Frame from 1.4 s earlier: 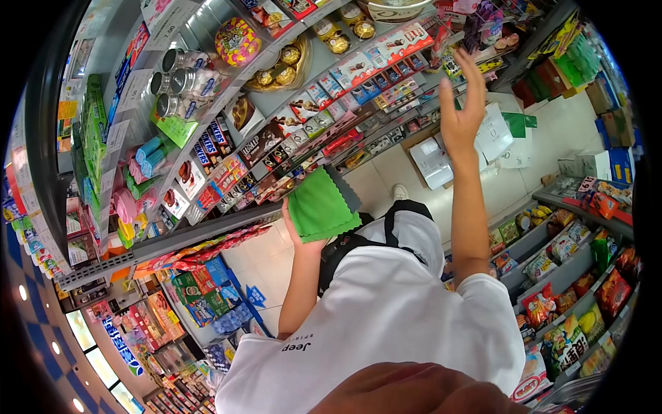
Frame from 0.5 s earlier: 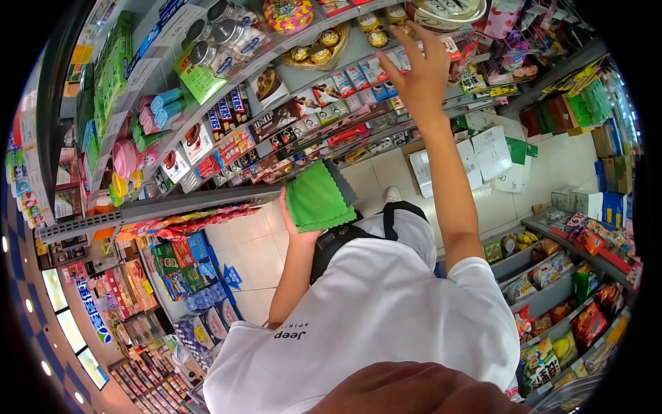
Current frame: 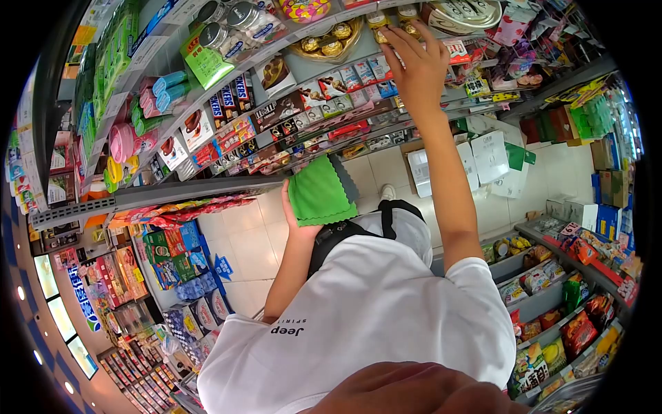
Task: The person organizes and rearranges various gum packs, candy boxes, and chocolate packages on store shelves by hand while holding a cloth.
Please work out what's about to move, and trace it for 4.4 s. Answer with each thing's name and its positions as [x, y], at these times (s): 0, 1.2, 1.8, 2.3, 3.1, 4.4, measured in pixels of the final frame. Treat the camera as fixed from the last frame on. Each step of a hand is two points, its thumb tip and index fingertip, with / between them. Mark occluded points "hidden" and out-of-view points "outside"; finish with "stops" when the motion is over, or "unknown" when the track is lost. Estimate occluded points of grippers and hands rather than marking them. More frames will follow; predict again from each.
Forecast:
green and gray cleaning cloth: [322, 190] [315, 191] [343, 183] [381, 170] [308, 217] [349, 202]
left hand: [289, 181]/[308, 168] [281, 183]/[303, 170] [326, 165]/[357, 156] [380, 190]/[369, 152] [291, 195]/[285, 180] [244, 198]/[244, 191]
right hand: [387, 46]/[387, 30] [412, 47]/[426, 30] [346, 194]/[350, 153] [398, 167]/[376, 154] [317, 178]/[298, 189] [356, 213]/[355, 197]

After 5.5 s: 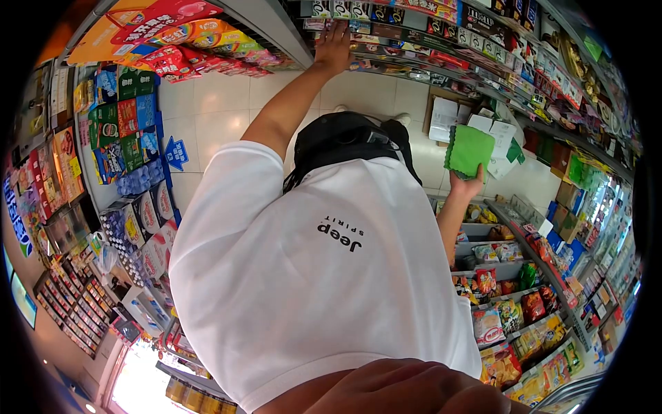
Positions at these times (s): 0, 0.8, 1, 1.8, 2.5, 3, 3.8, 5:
green and gray cleaning cloth: [470, 151] [460, 148] [460, 150] [455, 126] [453, 123] [449, 117] [444, 116] [433, 112]
left hand: [350, 53]/[348, 28] [339, 52]/[328, 25] [338, 55]/[326, 28] [328, 22]/outside [341, 12]/outside outside [342, 2]/outside outside
right hand: [480, 165]/[475, 149] [472, 161]/[467, 145] [472, 163]/[467, 146] [470, 136]/[462, 120] [467, 133]/[458, 119] [463, 127]/[454, 111] [460, 125]/[449, 108] [451, 120]/[439, 104]

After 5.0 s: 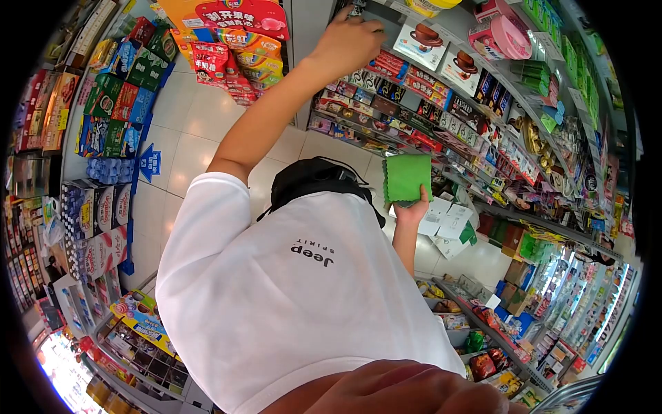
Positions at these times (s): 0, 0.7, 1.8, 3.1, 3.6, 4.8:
green and gray cleaning cloth: [408, 178] [415, 159] [418, 158] [419, 158] [412, 159] [405, 156]
small green gum pack: hidden [375, 90] hidden hidden hidden [372, 127]
left hand: [372, 47]/[377, 40] [368, 93]/[373, 77] [401, 156]/[414, 130] [416, 174]/[421, 131] [406, 182]/[415, 162] [372, 130]/[392, 116]
right hand: [422, 186]/[414, 172] [431, 166]/[424, 153] [411, 165]/[428, 147] [437, 153]/[432, 147] [410, 163]/[423, 159] [424, 157]/[416, 144]

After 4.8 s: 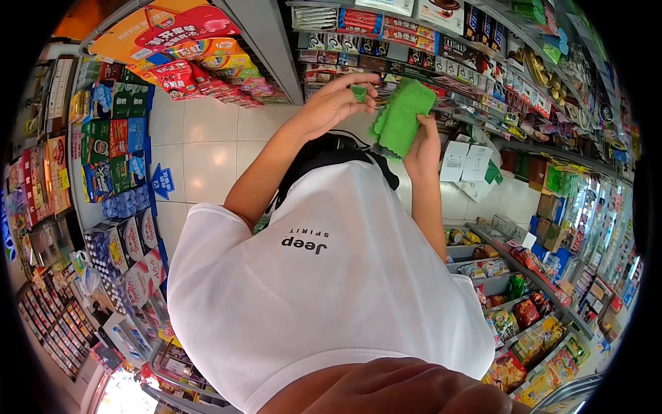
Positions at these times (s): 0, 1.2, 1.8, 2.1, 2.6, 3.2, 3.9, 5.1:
green and gray cleaning cloth: [403, 116] [424, 140] [426, 130] [424, 121] [418, 118] [423, 126] [430, 134] [426, 146]
small green gum pack: [359, 93] [362, 86] [360, 79] [366, 79] [394, 97] [404, 128] [400, 120] [402, 128]
left hand: [358, 99]/[376, 77] [363, 91]/[374, 77] [360, 82]/[369, 68] [366, 82]/[368, 67] [392, 108]/[396, 86] [393, 143]/[401, 112] [392, 138]/[403, 96] [400, 150]/[393, 94]
right hand: [423, 112]/[412, 100] [451, 114]/[421, 95] [438, 108]/[415, 103] [436, 102]/[418, 97] [409, 111]/[424, 96] [416, 120]/[427, 100] [421, 126]/[432, 109] [405, 139]/[420, 114]

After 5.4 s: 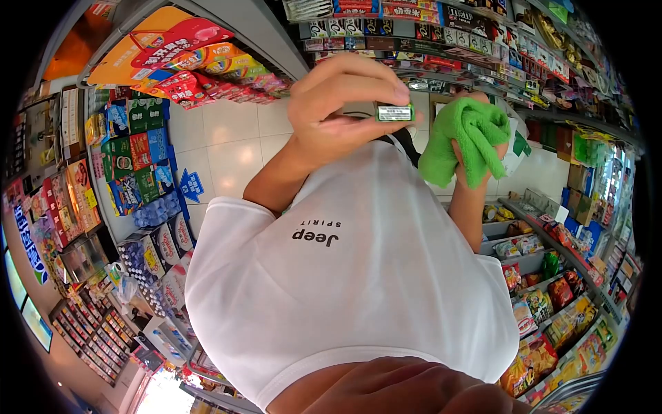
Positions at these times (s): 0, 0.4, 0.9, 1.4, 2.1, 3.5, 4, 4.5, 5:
green and gray cleaning cloth: [465, 138] [475, 140] [501, 144] [488, 125] [474, 110] [450, 117] [445, 115] [445, 115] [451, 122]
small green gum pack: [395, 113] [421, 106] [423, 99] [429, 88] [424, 83] hidden outside hidden hidden
left hand: [407, 122]/[396, 97] [421, 135]/[427, 87] [423, 119]/[418, 80] [428, 99]/[433, 67] [417, 90]/[421, 64] outside outside outside outside
right hand: [448, 129]/[461, 102] [465, 129]/[483, 101] [478, 141]/[500, 109] [472, 121]/[493, 81] [459, 107]/[474, 75] [452, 117]/[455, 93] [447, 116]/[452, 89] [448, 120]/[450, 93] [454, 127]/[457, 102]

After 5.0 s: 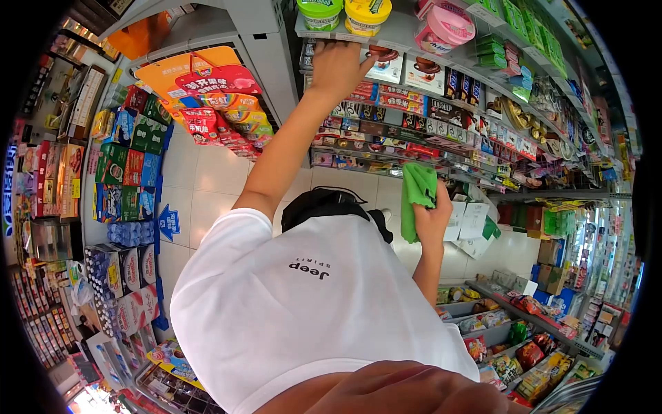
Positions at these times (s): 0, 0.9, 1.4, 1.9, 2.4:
green and gray cleaning cloth: [418, 195] [422, 203] [422, 202] [447, 182] [474, 168]
left hand: [373, 58]/[357, 42] [377, 72]/[368, 46] [407, 111]/[412, 91] [432, 102]/[440, 86] [436, 98]/[440, 83]
right hand: [419, 199]/[424, 178] [422, 206]/[428, 187] [420, 204]/[429, 186] [447, 185]/[451, 168] [474, 169]/[475, 152]

